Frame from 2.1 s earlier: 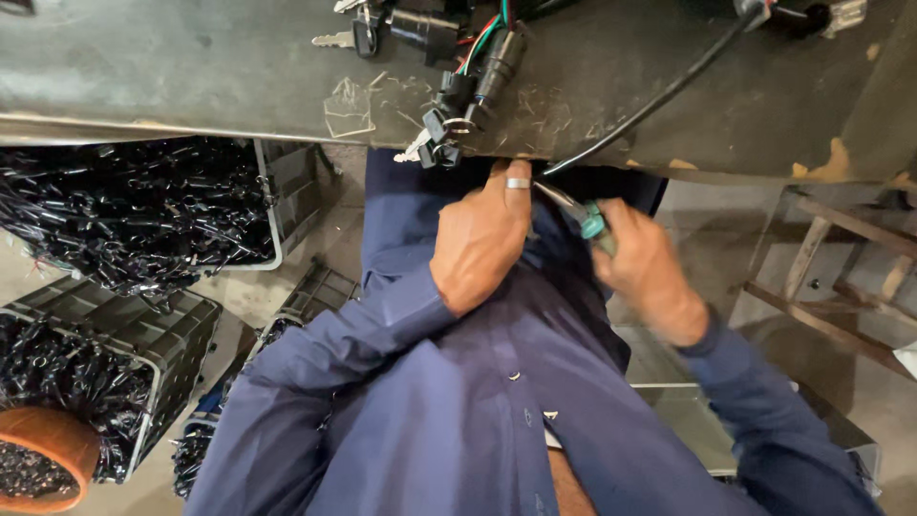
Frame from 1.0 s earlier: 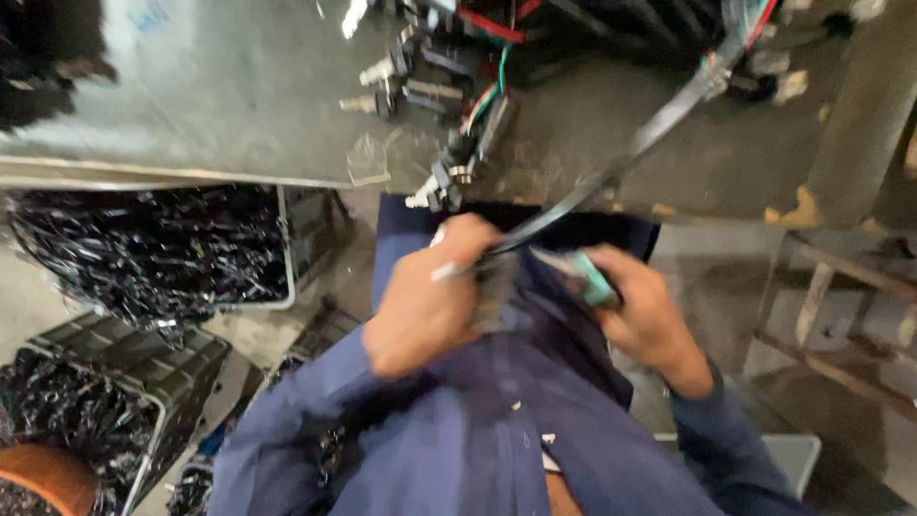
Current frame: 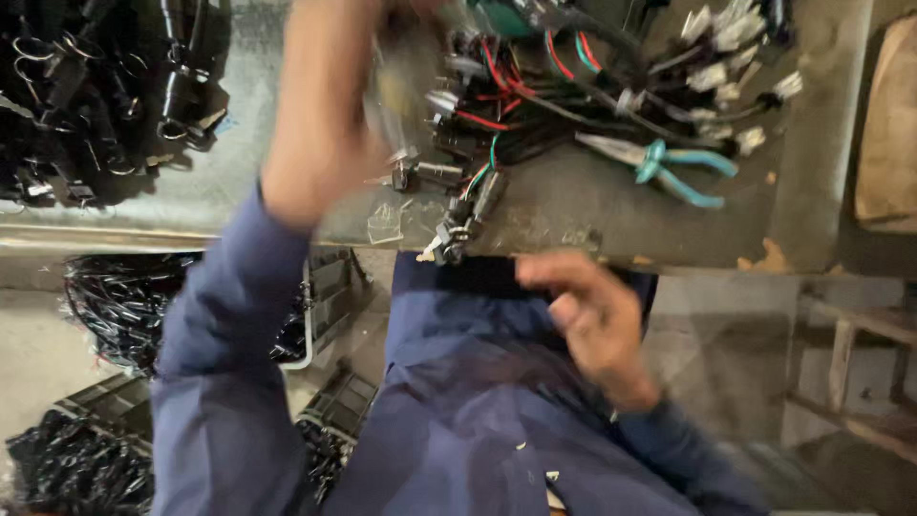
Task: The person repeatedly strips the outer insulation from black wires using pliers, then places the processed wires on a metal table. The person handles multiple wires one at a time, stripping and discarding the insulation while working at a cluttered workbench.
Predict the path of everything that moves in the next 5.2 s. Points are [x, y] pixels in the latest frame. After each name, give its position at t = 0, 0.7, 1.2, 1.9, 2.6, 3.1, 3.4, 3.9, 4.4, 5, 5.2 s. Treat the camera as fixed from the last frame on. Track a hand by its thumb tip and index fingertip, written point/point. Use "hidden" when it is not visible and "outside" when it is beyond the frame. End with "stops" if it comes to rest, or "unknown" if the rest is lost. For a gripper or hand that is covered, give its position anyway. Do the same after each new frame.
teal-handled needle-nose pliers: [652, 161] [652, 161] [652, 161] [652, 161] [652, 161] [652, 161] [652, 161] [652, 161] [652, 161] [652, 161] [631, 181]
key switch with black cable: [552, 17] [687, 301] [670, 252] [672, 299] [664, 262] [623, 224] [610, 206] [670, 306] [652, 243] [609, 214] [578, 184]
left hand: [417, 72]/[422, 28] [579, 355]/[611, 329] [552, 311]/[560, 274] [550, 311]/[568, 263] [559, 318]/[580, 272] [554, 283]/[557, 254] [558, 286]/[559, 236] [565, 278]/[588, 254] [557, 273]/[559, 240] [541, 272]/[532, 222] [510, 247]/[518, 219]
right hand: [557, 303]/[532, 273] outside/[833, 296] [599, 272]/[612, 255] [581, 300]/[609, 261] [592, 299]/[616, 253] [582, 304]/[581, 270] [552, 313]/[554, 273] [565, 344]/[571, 292] [575, 265]/[568, 264] [622, 204]/[646, 171] [643, 217]/[676, 192]

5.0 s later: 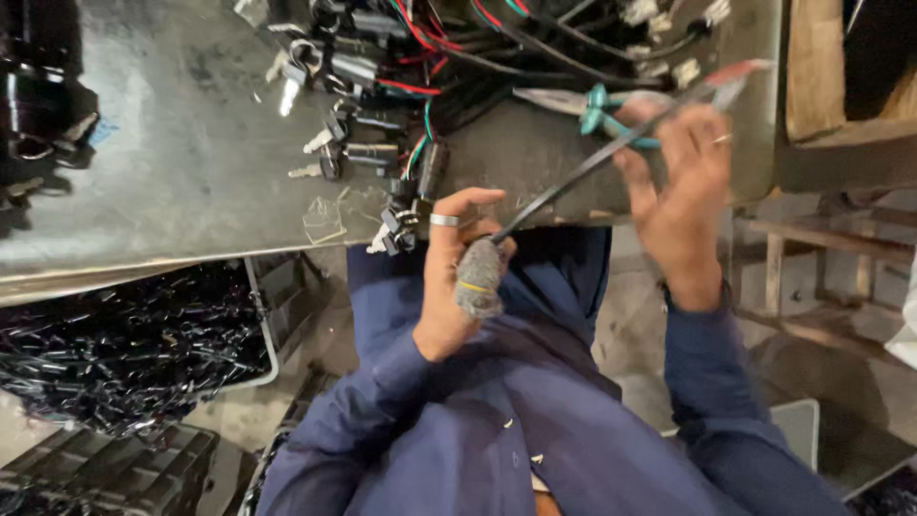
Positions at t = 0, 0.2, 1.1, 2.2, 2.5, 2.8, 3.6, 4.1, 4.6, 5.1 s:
teal-handled needle-nose pliers: [595, 110] [591, 141] [575, 278] [543, 273] [544, 284] [538, 287] [548, 151] stops
key switch with black cable: [573, 179] [537, 152] [628, 252] [536, 195] [547, 192] [542, 191] outside stops
key switch with black cable: [595, 43] [595, 43] [595, 43] [595, 43] [595, 43] [595, 43] [595, 43] [609, 187] [620, 296] [634, 294]
left hand: [511, 249]/[494, 199] [476, 228]/[479, 197] [524, 306]/[534, 255] [492, 282]/[483, 256] [472, 285]/[472, 247] [481, 289]/[480, 247] [391, 11]/outside [543, 9]/outside [551, 318]/[571, 294] [533, 339]/[550, 310]
right hand: [585, 166]/[605, 128] [606, 177]/[635, 146] [581, 282]/[563, 249] [563, 290]/[547, 258] [544, 302]/[545, 271] [541, 307]/[539, 276] [569, 189]/[563, 143] [570, 248]/[553, 222] outside/[849, 210] outside

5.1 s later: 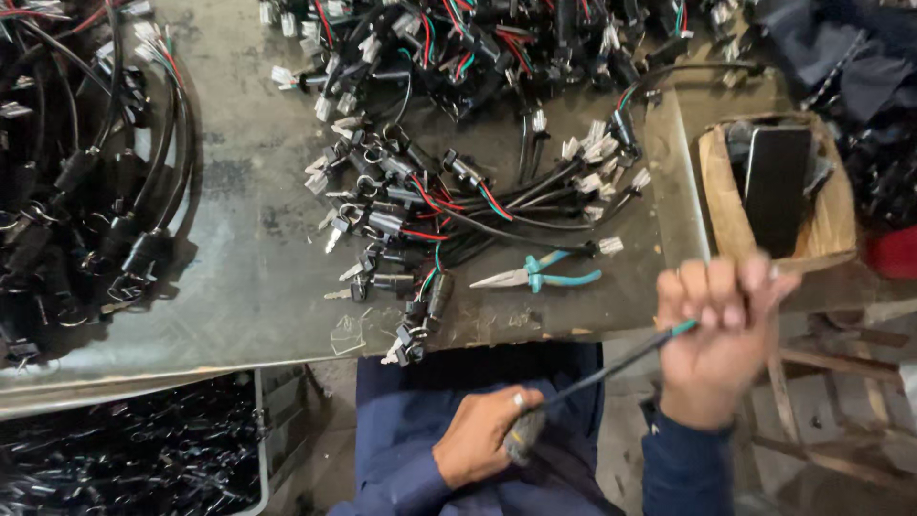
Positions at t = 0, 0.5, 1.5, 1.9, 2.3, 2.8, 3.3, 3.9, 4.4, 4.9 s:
teal-handled needle-nose pliers: [533, 274] [533, 274] [533, 274] [533, 274] [533, 274] [530, 277] [534, 394] [545, 368] [532, 368] [527, 366]
key switch with black cable: [602, 374] [593, 342] [547, 312] [555, 305] [635, 358] [539, 285] [560, 309] [506, 297] stops
left hand: [530, 426]/[543, 398] [512, 397]/[513, 351] [489, 363]/[501, 345] [515, 370]/[516, 340] [551, 371]/[537, 333] [491, 349]/[493, 322] [476, 347]/[504, 339] [499, 392]/[488, 354] [491, 372]/[483, 356] [468, 370]/[465, 348]
right hand: [815, 278]/[760, 307] [546, 375]/[545, 365] [519, 396]/[511, 359] [520, 393]/[511, 366] [534, 376]/[546, 368] [534, 302]/[555, 260] [538, 439]/[530, 375] [568, 399]/[539, 351] [556, 383]/[532, 348] [548, 384]/[529, 354]

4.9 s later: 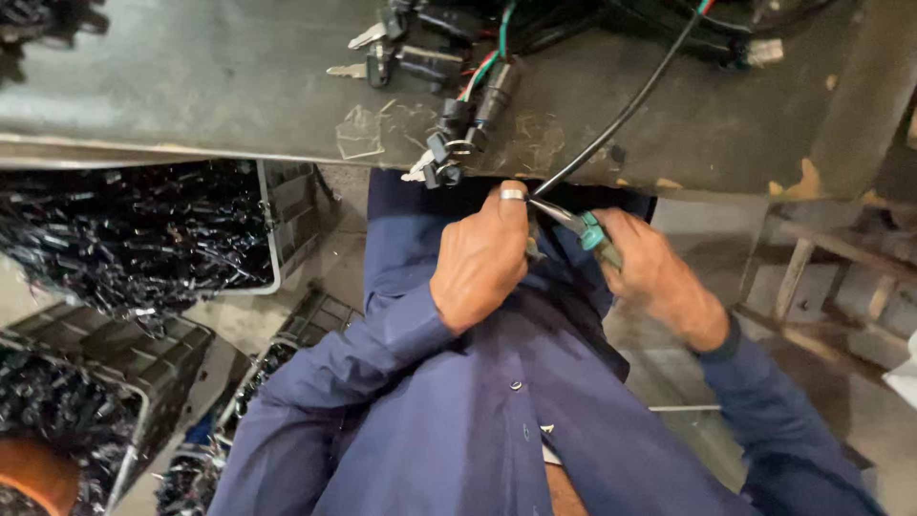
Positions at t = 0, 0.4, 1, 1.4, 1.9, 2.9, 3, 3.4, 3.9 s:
teal-handled needle-nose pliers: [589, 231] [573, 241] [583, 242] [646, 101] [678, 72] [707, 54] stops
key switch with black cable: [609, 132] [607, 134] [657, 176] outside outside stops
key switch with black cable: [701, 6] [701, 6] [701, 6] [701, 6] outside [721, 237] [718, 248] [690, 254] [672, 196]
left hand: [515, 223]/[516, 193] [500, 229]/[504, 183] [532, 279]/[565, 217] outside outside [619, 285]/[659, 250] [615, 273]/[636, 244] [573, 259]/[585, 241] [571, 228]/[567, 221]
right hand: [604, 255]/[594, 215] [575, 267]/[575, 225] [568, 249]/[563, 226] [632, 158]/[677, 91] [686, 129]/[701, 97] outside outside [881, 198]/[788, 214] [845, 140]/[771, 129]

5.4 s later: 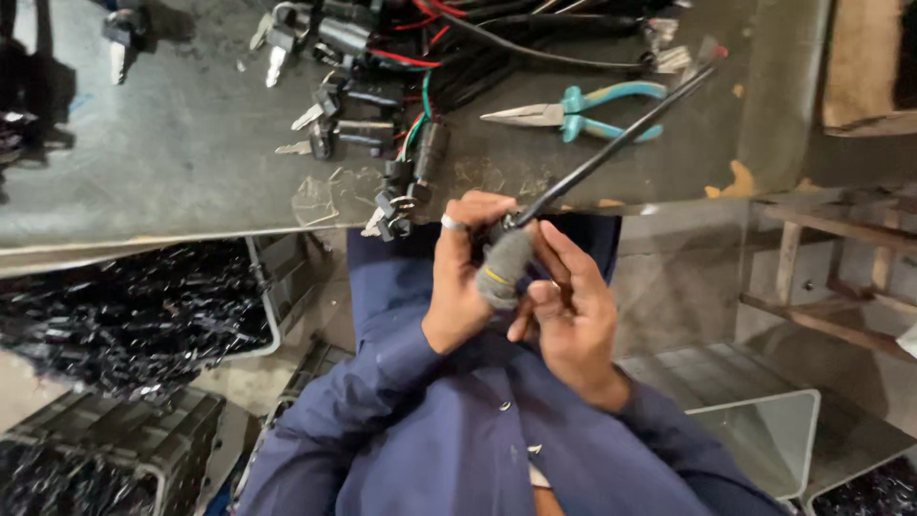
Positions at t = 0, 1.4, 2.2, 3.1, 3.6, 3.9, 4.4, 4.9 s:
teal-handled needle-nose pliers: [572, 113] [621, 244] [572, 258] [533, 256] [527, 264] [538, 265] [541, 276] [584, 205]
key switch with black cable: [595, 161] [565, 132] [548, 156] [531, 157] [532, 163] [569, 194] [566, 168] outside
left hand: [527, 247]/[506, 205] [499, 224]/[507, 189] [518, 278]/[516, 226] [465, 262]/[463, 222] [485, 269]/[478, 228] [524, 325]/[529, 258] [483, 291]/[476, 211] [166, 176]/[68, 127]
right hand: [546, 256]/[557, 208] [583, 277]/[594, 240] [601, 283]/[574, 224] [543, 273]/[537, 245] [532, 281]/[522, 249] [530, 275]/[515, 254] [544, 296]/[545, 265] [571, 212]/[572, 171]

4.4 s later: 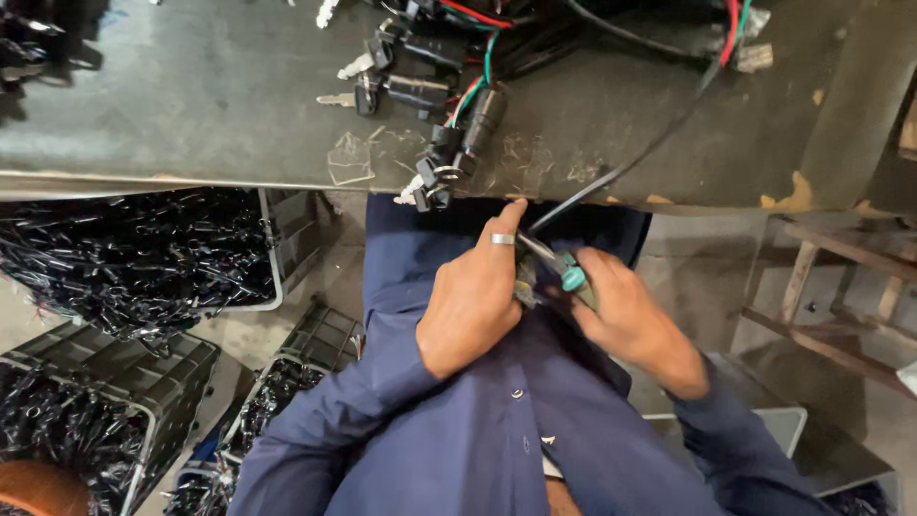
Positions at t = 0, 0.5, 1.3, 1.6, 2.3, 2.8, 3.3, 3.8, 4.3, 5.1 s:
teal-handled needle-nose pliers: [570, 274] [638, 207] [734, 53] [734, 53] [734, 53] [734, 53] [734, 53] [734, 53] [734, 53] [627, 251]
key switch with black cable: [630, 165] outside hidden hidden hidden hidden hidden hidden hidden hidden
key switch with black cable: [630, 37] [630, 37] [702, 233] [682, 326] [694, 228] [687, 248] [687, 249] [609, 136] [735, 174] [717, 201]
left hand: [510, 282]/[516, 198] [196, 116]/[95, 46] [545, 308]/[589, 267] [596, 312]/[617, 283] [546, 271]/[561, 244] [536, 278]/[544, 218] [542, 289]/[562, 246] [535, 237]/[532, 193] [566, 239]/[586, 211] [580, 249]/[604, 195]
right hand: [568, 294]/[574, 262] [618, 212]/[631, 168] outside outside [719, 261]/[676, 268] [588, 270]/[590, 251] [554, 264]/[579, 224] [536, 274]/[531, 222] [589, 270]/[572, 247] [609, 287]/[614, 237]

